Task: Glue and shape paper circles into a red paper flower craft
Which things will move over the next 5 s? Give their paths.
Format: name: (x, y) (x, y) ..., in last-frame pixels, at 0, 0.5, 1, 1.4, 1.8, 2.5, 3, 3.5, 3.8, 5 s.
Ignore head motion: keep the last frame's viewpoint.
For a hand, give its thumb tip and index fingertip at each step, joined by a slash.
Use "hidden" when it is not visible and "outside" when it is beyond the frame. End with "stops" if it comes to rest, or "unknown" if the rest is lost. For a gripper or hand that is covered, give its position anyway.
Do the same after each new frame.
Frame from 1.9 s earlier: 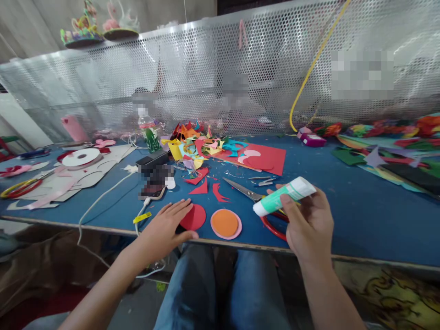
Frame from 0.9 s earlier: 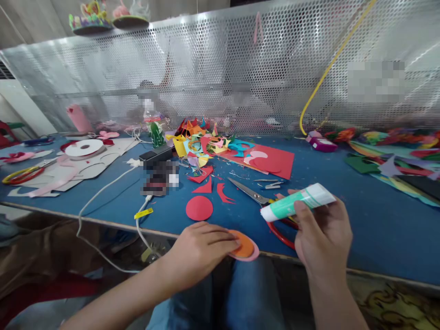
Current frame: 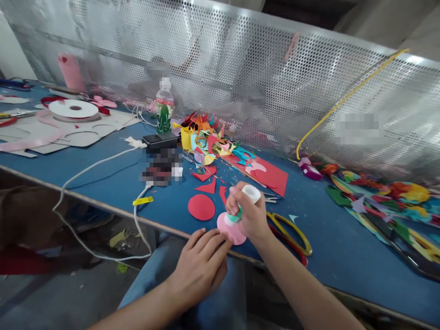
green and white glue stick: (242, 205) (231, 208) (228, 203) (234, 204) (232, 200) (233, 199) (232, 212) (238, 199) (239, 202) (251, 197)
left hand: (224, 256)/(235, 241) (221, 259)/(232, 242) (218, 264)/(229, 249) (218, 265)/(228, 251) (217, 265)/(228, 251) (217, 267)/(227, 260) (216, 268)/(225, 262) stops
right hand: (233, 187)/(240, 200) (217, 190)/(226, 202) (212, 189)/(221, 201) (219, 186)/(226, 197) (218, 186)/(224, 196) (218, 187)/(226, 197) (221, 189)/(228, 201) (226, 189)/(233, 201) (225, 190)/(232, 199) (244, 181)/(249, 193)

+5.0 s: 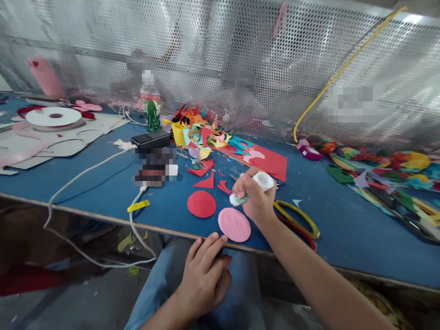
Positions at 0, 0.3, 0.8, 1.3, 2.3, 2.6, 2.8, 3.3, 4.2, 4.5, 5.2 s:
green and white glue stick: (250, 189) (242, 198) (237, 209) (239, 201) (251, 219) (259, 220) (244, 212) (250, 216) (245, 202) stops
curved red paper scrap: (223, 188) (223, 188) (223, 188) (223, 188) (223, 188) (223, 188) (223, 188) (223, 188) (223, 188) (223, 188) (215, 207)
left hand: (225, 265)/(231, 259) (224, 266)/(232, 260) (219, 264)/(228, 263) (218, 262)/(227, 262) (216, 265)/(227, 263) (216, 267)/(227, 264) (215, 266)/(227, 264) (217, 268)/(226, 266) (220, 269)/(226, 269) (218, 266)/(224, 266) (208, 213)/(215, 204)
right hand: (241, 172)/(248, 185) (229, 185)/(238, 197) (222, 190)/(231, 201) (222, 185)/(229, 196) (234, 200)/(245, 214) (242, 202)/(251, 216) (230, 198)/(240, 212) (235, 198)/(244, 213) (229, 189)/(236, 200) (232, 185)/(241, 197) (232, 187)/(238, 196)

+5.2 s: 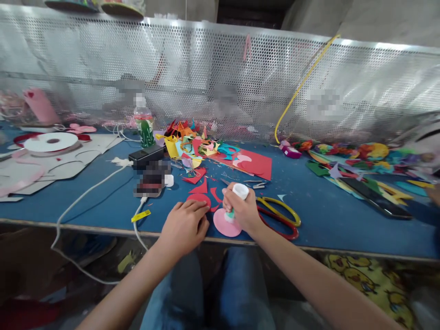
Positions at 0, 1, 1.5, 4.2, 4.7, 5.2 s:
green and white glue stick: (236, 202) (260, 221) (266, 217) hidden hidden (305, 210)
pink paper circle with orange side: (228, 223) (228, 222) (232, 233) (233, 261) (234, 262) (219, 242)
curved red paper scrap: (210, 208) (202, 202) stops
left hand: (205, 215)/(210, 207) (214, 218)/(228, 208) (216, 226)/(228, 223) (213, 241)/(225, 246) (210, 251)/(215, 246) (200, 228)/(211, 231)
right hand: (222, 189)/(228, 196) (267, 220)/(265, 217) (310, 204)/(277, 207) unknown

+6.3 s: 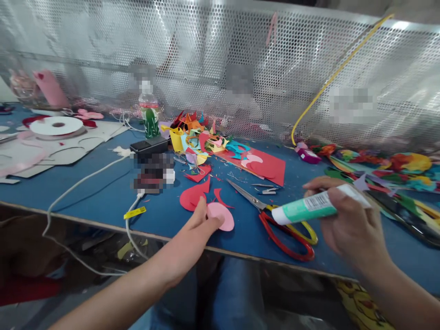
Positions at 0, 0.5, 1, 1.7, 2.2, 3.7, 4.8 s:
green and white glue stick: (318, 204) (309, 164) (257, 155) (251, 162) stops
short thin white string: hidden hidden hidden hidden (243, 175) (236, 218) (235, 217)
right hand: (328, 188)/(313, 190) (317, 162)/(311, 168) (243, 167)/(250, 160) (254, 174)/(258, 170) (240, 176)/(239, 179) (246, 213)/(240, 218) (245, 211)/(240, 217)

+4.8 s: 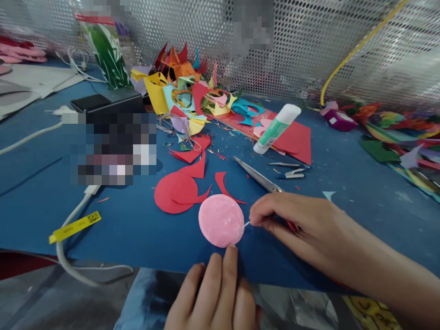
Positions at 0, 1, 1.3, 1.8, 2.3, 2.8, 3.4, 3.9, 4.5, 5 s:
short thin white string: (246, 224) (246, 223) (244, 219) (245, 221) (245, 217) (245, 212) (246, 208) (243, 208) (241, 208) (246, 200)
right hand: (263, 215)/(253, 223) (269, 212)/(263, 227) (268, 210)/(259, 223) (272, 207)/(264, 217) (271, 207)/(264, 218) (270, 204)/(259, 212) (272, 196)/(267, 207) (256, 194)/(276, 204) (258, 194)/(276, 207) (262, 189)/(286, 201)

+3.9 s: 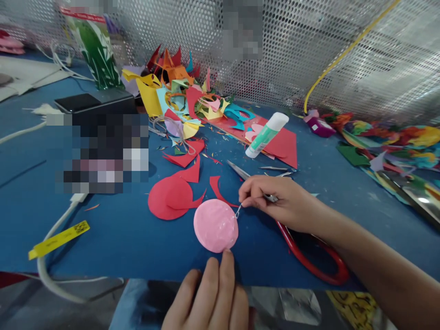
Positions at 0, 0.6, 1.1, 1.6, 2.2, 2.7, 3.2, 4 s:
short thin white string: (238, 212) (236, 212) (241, 204) (236, 210) (234, 209) (230, 210) (228, 222) (226, 220)
right hand: (250, 198)/(269, 207) (252, 198)/(269, 210) (255, 193)/(278, 205) (251, 197)/(272, 210) (252, 202)/(271, 217) (250, 205)/(265, 229) (251, 212)/(261, 237) (252, 223)/(242, 237)

